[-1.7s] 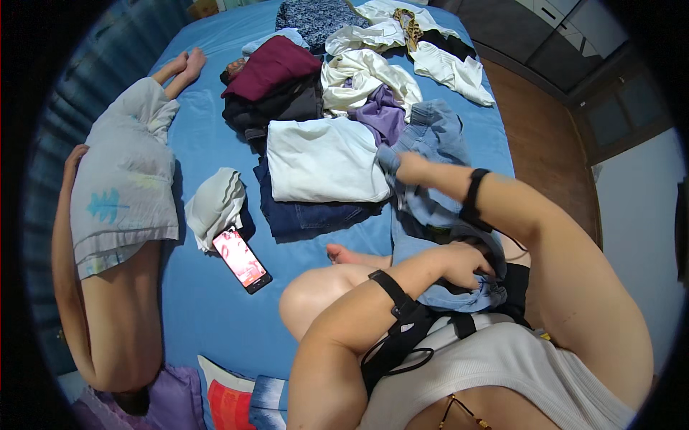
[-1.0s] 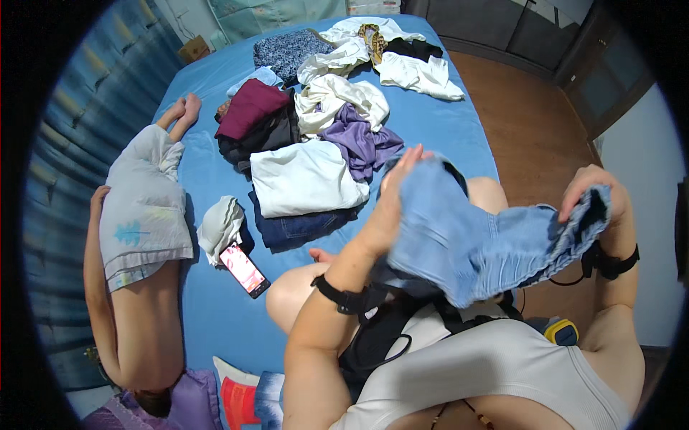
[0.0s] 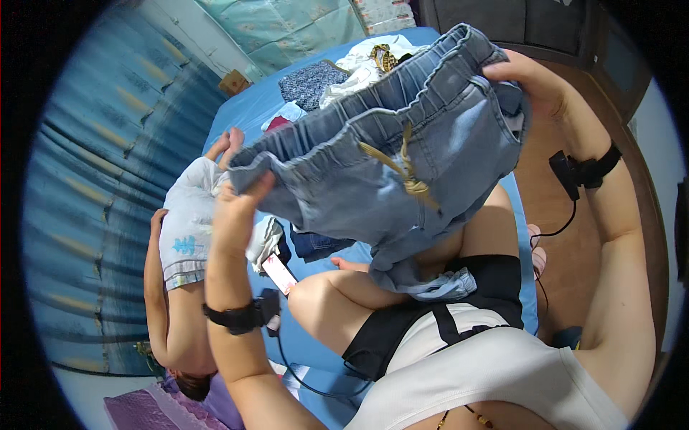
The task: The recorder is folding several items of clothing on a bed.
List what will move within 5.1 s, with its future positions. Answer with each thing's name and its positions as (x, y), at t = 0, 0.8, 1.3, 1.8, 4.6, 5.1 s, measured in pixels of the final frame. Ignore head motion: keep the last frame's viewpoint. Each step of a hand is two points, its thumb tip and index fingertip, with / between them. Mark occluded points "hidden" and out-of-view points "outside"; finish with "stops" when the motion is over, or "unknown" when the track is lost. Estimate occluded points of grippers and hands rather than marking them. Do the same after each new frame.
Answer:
light blue jeans: (393, 172) (330, 120) (363, 142) (366, 159) (137, 223) (175, 156)
left hand: (272, 174)/(268, 155) (180, 68)/(191, 71) (319, 24)/(311, 7) (314, 85)/(305, 39) unknown
right hand: (480, 65)/(461, 70) outside (310, 9)/(308, 19) (359, 79)/(328, 60) (285, 245)/(252, 219) (357, 108)/(360, 104)

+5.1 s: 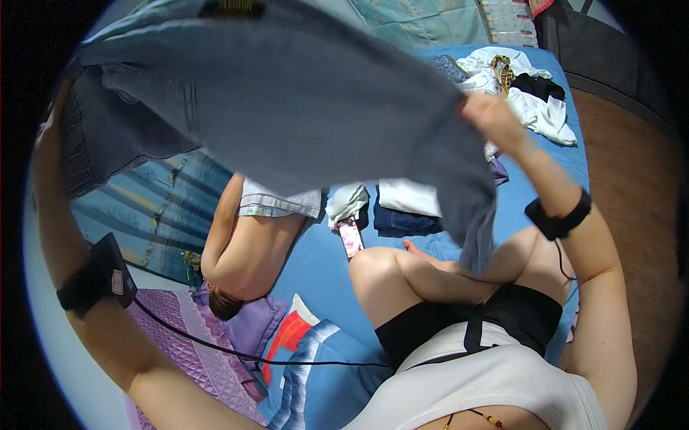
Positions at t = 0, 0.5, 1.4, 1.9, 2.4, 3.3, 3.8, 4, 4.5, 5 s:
light blue jeans: (291, 107) (359, 188) (359, 305) (364, 315) (357, 291) (394, 346) (421, 306) (436, 287) (454, 264) (458, 256)
right hand: (464, 116)/(468, 113) (510, 119)/(519, 124) (462, 218)/(459, 212) (442, 240)/(442, 233) (454, 204)/(456, 197) (630, 197)/(638, 189) (537, 268)/(540, 235) (580, 229)/(588, 216) (590, 193)/(592, 181) (587, 196)/(593, 187)

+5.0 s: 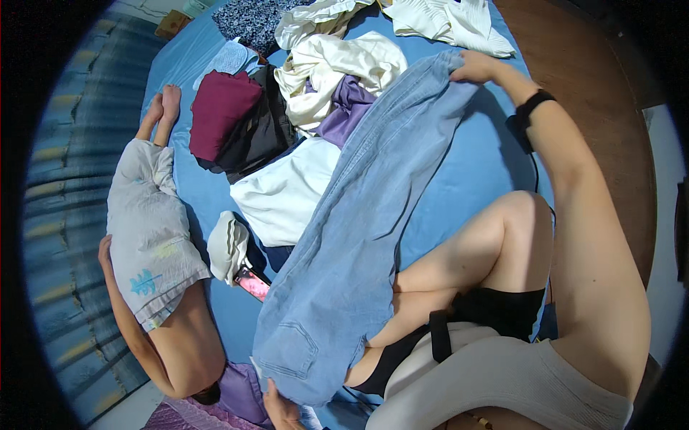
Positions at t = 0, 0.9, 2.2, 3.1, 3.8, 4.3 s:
light blue jeans: (355, 220) (372, 264) (426, 223) (425, 160) (393, 188) (433, 154)
left hand: (253, 384)/(262, 373) (201, 378)/(209, 367) (422, 191)/(397, 183) (382, 218)/(364, 224) (375, 189)/(374, 178) (474, 194)/(470, 174)
right hand: (453, 78)/(454, 66) (502, 60)/(507, 41) (456, 243)/(411, 182) (468, 133)/(451, 97) (401, 177)/(399, 168) (461, 150)/(464, 123)

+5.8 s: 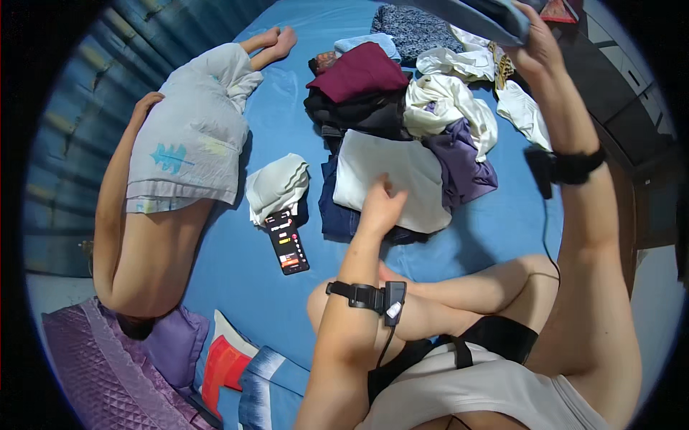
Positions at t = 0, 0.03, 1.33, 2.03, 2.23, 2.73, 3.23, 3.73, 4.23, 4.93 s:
light blue jeans: (468, 15) (454, 14) (363, 71) stops
white satin pants: (450, 105) (450, 105) (450, 105) (444, 108) (464, 117) (502, 282) (477, 334) (447, 314) (405, 341) (441, 332)
left hand: (403, 191)/(382, 176) (404, 192)/(383, 176) (407, 208)/(399, 197) (408, 199)/(402, 193) (421, 193)/(417, 189) (406, 208)/(399, 198) (479, 364)/(492, 332) (451, 342)/(449, 307) (353, 422)/(358, 355) (405, 358)/(403, 347)
right hand: (515, 4)/(496, 2) outside (340, 79)/(340, 66) (467, 116)/(478, 111) (501, 137)/(502, 138) (580, 316)/(567, 308) (538, 345)/(519, 348) (500, 314)/(487, 290) (501, 334)/(493, 331) (527, 295)/(522, 282)

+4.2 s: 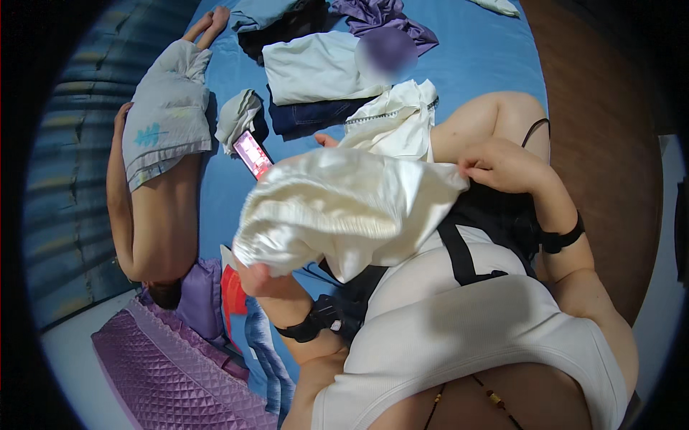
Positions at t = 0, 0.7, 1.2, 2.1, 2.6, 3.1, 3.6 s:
white satin pants: (350, 199) (380, 173) (404, 163) (491, 50) outside hidden hidden
left hand: (258, 270)/(261, 198) (309, 192)/(296, 176) (262, 197)/(273, 164) (442, 88)/(391, 17) unknown
right hand: (480, 180)/(469, 178) (467, 104)/(451, 91) (554, 144)/(527, 135) outside unknown

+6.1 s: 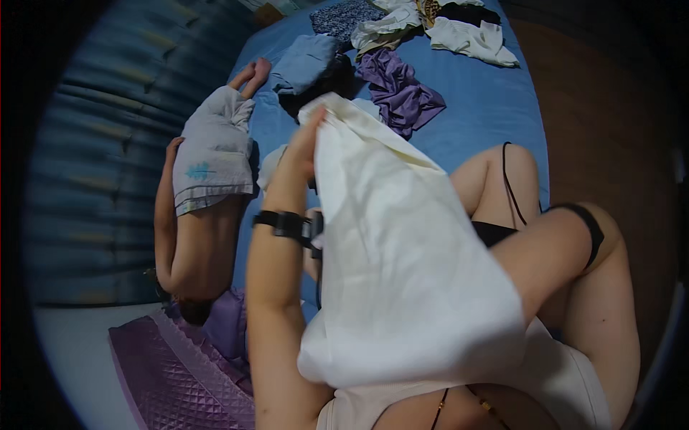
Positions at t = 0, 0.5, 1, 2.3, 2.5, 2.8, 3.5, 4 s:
white satin pants: (404, 263) (400, 111) (402, 75) (450, 129) (431, 121) (437, 126) (441, 133) (437, 128)
left hand: (322, 106)/(342, 115) (346, 130)/(373, 131) (350, 120)/(362, 99) (410, 182)/(414, 184) (380, 154)/(387, 156) (380, 151)/(389, 155) (392, 165)/(392, 168) (396, 161)/(392, 157)

